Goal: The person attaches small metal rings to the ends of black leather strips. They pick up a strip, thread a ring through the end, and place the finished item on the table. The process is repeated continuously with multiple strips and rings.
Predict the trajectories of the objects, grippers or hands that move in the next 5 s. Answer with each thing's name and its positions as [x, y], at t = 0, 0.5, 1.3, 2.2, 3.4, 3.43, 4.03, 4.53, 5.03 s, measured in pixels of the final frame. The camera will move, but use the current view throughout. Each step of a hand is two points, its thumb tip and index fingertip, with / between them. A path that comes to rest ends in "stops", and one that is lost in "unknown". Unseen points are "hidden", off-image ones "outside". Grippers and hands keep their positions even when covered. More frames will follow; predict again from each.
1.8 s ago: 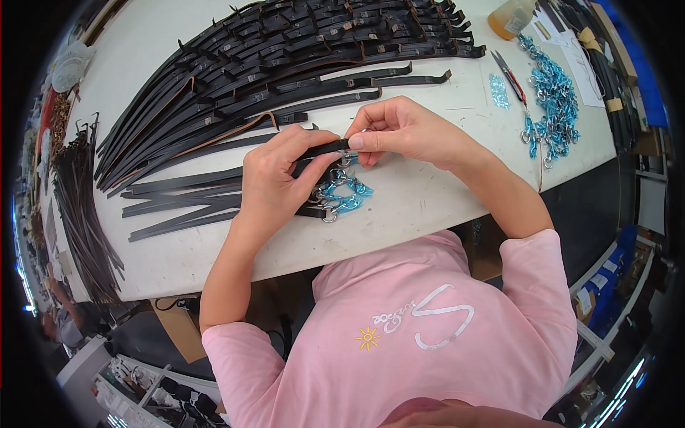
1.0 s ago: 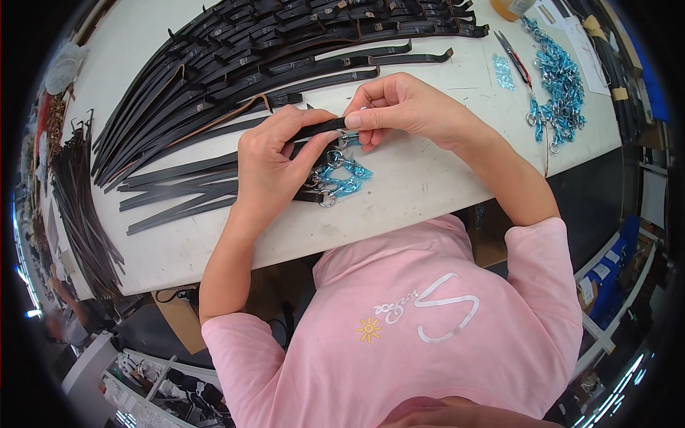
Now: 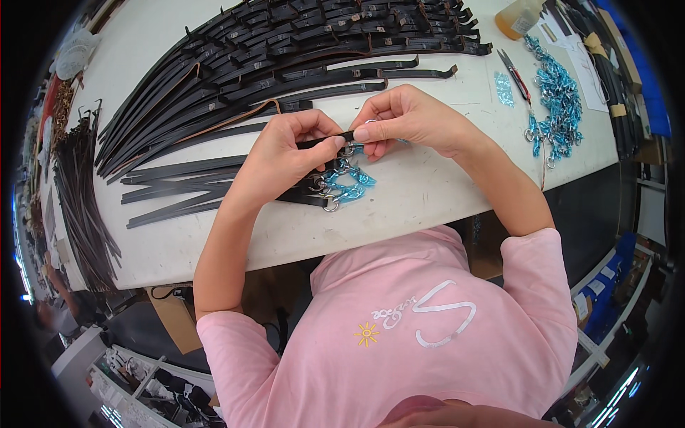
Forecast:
metal ring with blue-wrapped clasp: [371, 123] [374, 123] [378, 131] [372, 118] [381, 126] [382, 125] [384, 133] [384, 131] [385, 137]
left hand: [343, 142]/[340, 146] [342, 141]/[341, 144] [340, 148]/[337, 135] [336, 139]/[334, 124] [339, 140]/[335, 128] [339, 140]/[335, 129] [346, 140]/[339, 138] [343, 138]/[340, 138] [347, 148]/[337, 145]

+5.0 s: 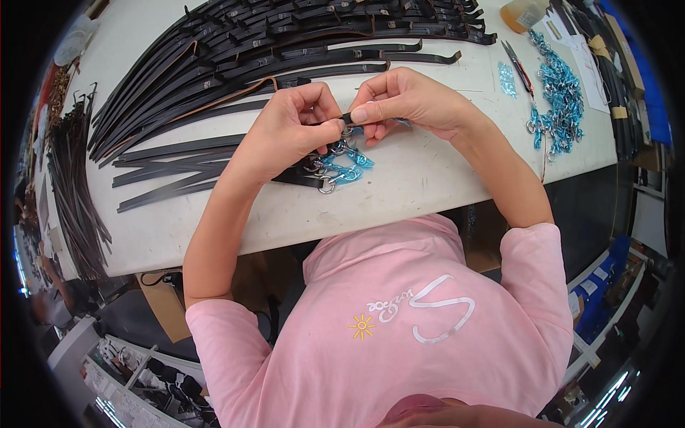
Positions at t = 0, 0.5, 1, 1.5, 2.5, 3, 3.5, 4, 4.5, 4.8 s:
metal ring with blue-wrapped clasp: [385, 119] [383, 113] [379, 113] [381, 105] [377, 100] [374, 96] [371, 99] [379, 106] [371, 105] [372, 104]
left hand: [345, 128]/[335, 125] [341, 123]/[337, 121] [341, 128]/[333, 125] [338, 119]/[335, 103] [334, 115]/[332, 101] [334, 115]/[331, 101] [340, 115]/[337, 100] [339, 120]/[339, 106] stops

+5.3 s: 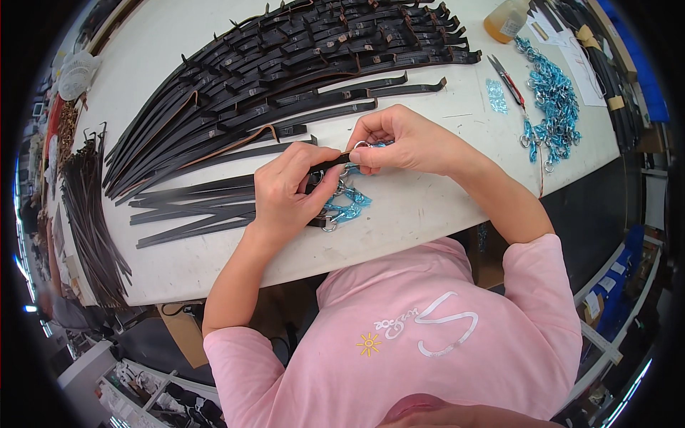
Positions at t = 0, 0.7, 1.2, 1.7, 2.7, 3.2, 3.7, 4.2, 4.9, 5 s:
black leather strip: [244, 182] [242, 183] [242, 186] [239, 187] [247, 183] [248, 185] [249, 195] stops
metal ring with blue-wrapped clasp: [366, 144] [368, 143] [369, 140] [368, 136] [365, 139] [365, 137] [367, 150] [369, 162] stops
left hand: [336, 167]/[334, 155] [331, 162]/[336, 155] [344, 153]/[343, 165] [333, 167]/[334, 145] [338, 160]/[337, 147] [339, 159]/[336, 146] [346, 176]/[336, 166] [343, 170]/[332, 159] stops
right hand: [352, 160]/[352, 160] [355, 158]/[356, 158] [352, 156]/[357, 156] [356, 150]/[358, 152] [356, 149]/[354, 151] [359, 145]/[359, 147] [351, 163]/[365, 169] [348, 152]/[357, 162] [346, 162]/[361, 169] [345, 160]/[360, 172]

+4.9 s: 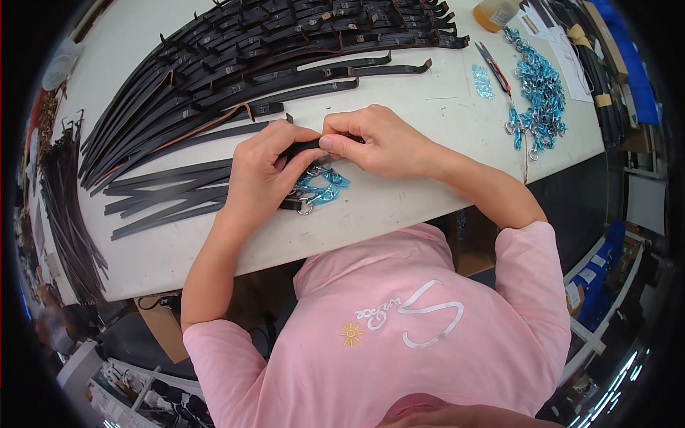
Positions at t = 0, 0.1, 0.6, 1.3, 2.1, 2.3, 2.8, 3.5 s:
black leather strip: [224, 179] [219, 176] [211, 174] [203, 179] [200, 188] [205, 176] [222, 157] [242, 171]
metal ring with blue-wrapped clasp: [347, 144] [347, 144] [346, 144] [344, 130] [342, 128] [333, 136] [311, 157] [322, 151]
left hand: [316, 152]/[313, 137] [318, 151]/[312, 136] [315, 149]/[312, 133] [313, 150]/[316, 148] [308, 143]/[316, 143] [307, 157]/[307, 145] [142, 164]/[140, 187] [209, 126]/[207, 123]
right hand: [323, 142]/[339, 150] [323, 139]/[338, 153] [333, 130]/[339, 148] [325, 142]/[334, 150] [325, 139]/[333, 148] [324, 143]/[338, 154] [317, 146]/[316, 144] [458, 45]/[463, 44]

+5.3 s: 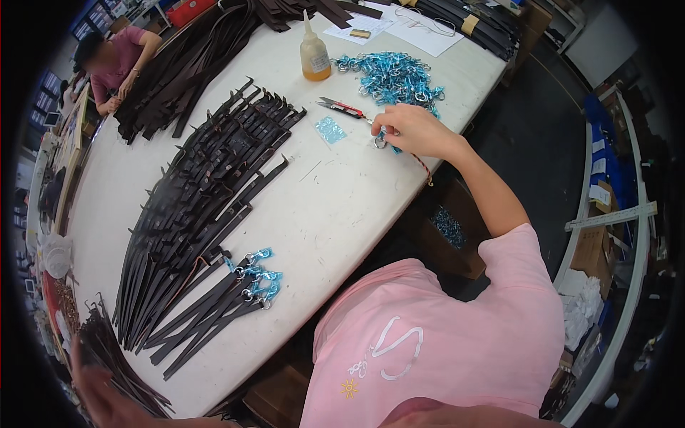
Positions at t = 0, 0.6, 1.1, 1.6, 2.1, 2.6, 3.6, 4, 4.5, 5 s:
black leather strip: hidden [187, 319] [211, 305] [212, 308] [212, 308] [210, 304] [200, 303] [203, 304] stops
metal ring with blue-wrapped clasp: [383, 139] [366, 110] [250, 253] [251, 247] [251, 244] [254, 247] [244, 258] [242, 254] [245, 255] [259, 264]
left hand: [82, 358]/[69, 335] [200, 296]/[196, 282] [238, 251]/[248, 255] [239, 252]/[248, 260] [238, 250]/[249, 257] [249, 256]/[246, 259] [253, 268]/[236, 249] [251, 262]/[236, 247] [256, 265]/[238, 249] [275, 267]/[255, 249]
right hand: [389, 134]/[381, 131] [373, 106]/[372, 101] [249, 250]/[245, 252] [254, 252]/[248, 244] [249, 248]/[249, 243] [245, 241]/[251, 246] [245, 253]/[244, 248] [242, 246]/[248, 242] [244, 248]/[247, 242] [253, 264]/[260, 266]

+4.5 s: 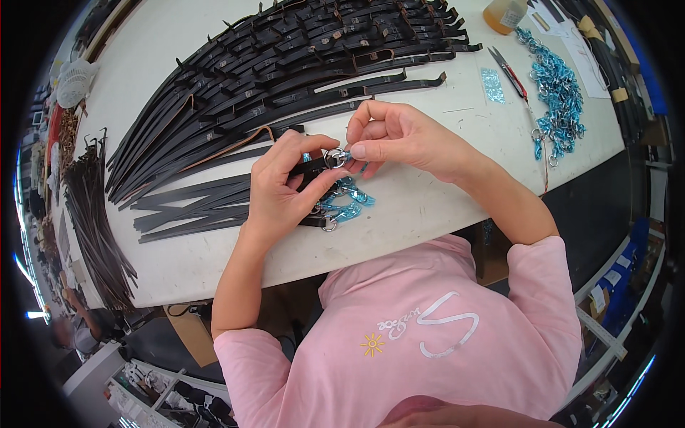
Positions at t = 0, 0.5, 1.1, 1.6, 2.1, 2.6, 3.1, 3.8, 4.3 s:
metal ring with blue-wrapped clasp: [339, 157] [354, 180] [367, 155] [366, 152] [367, 154] [364, 152] [361, 151] [368, 154] [369, 152]
left hand: [340, 174]/[331, 144] [370, 191]/[361, 159] [336, 176]/[333, 159] [336, 174]/[334, 159] [339, 177]/[337, 161] [343, 174]/[338, 161] [340, 171]/[334, 158] [345, 173]/[339, 160] [331, 167]/[336, 165]
right hand: [351, 152]/[351, 144] [352, 178]/[350, 180] [352, 166]/[352, 169] [351, 166]/[354, 170] [349, 169]/[355, 173] [351, 165]/[355, 169] [355, 159]/[354, 161] [350, 166]/[357, 167] [356, 165]/[362, 165]

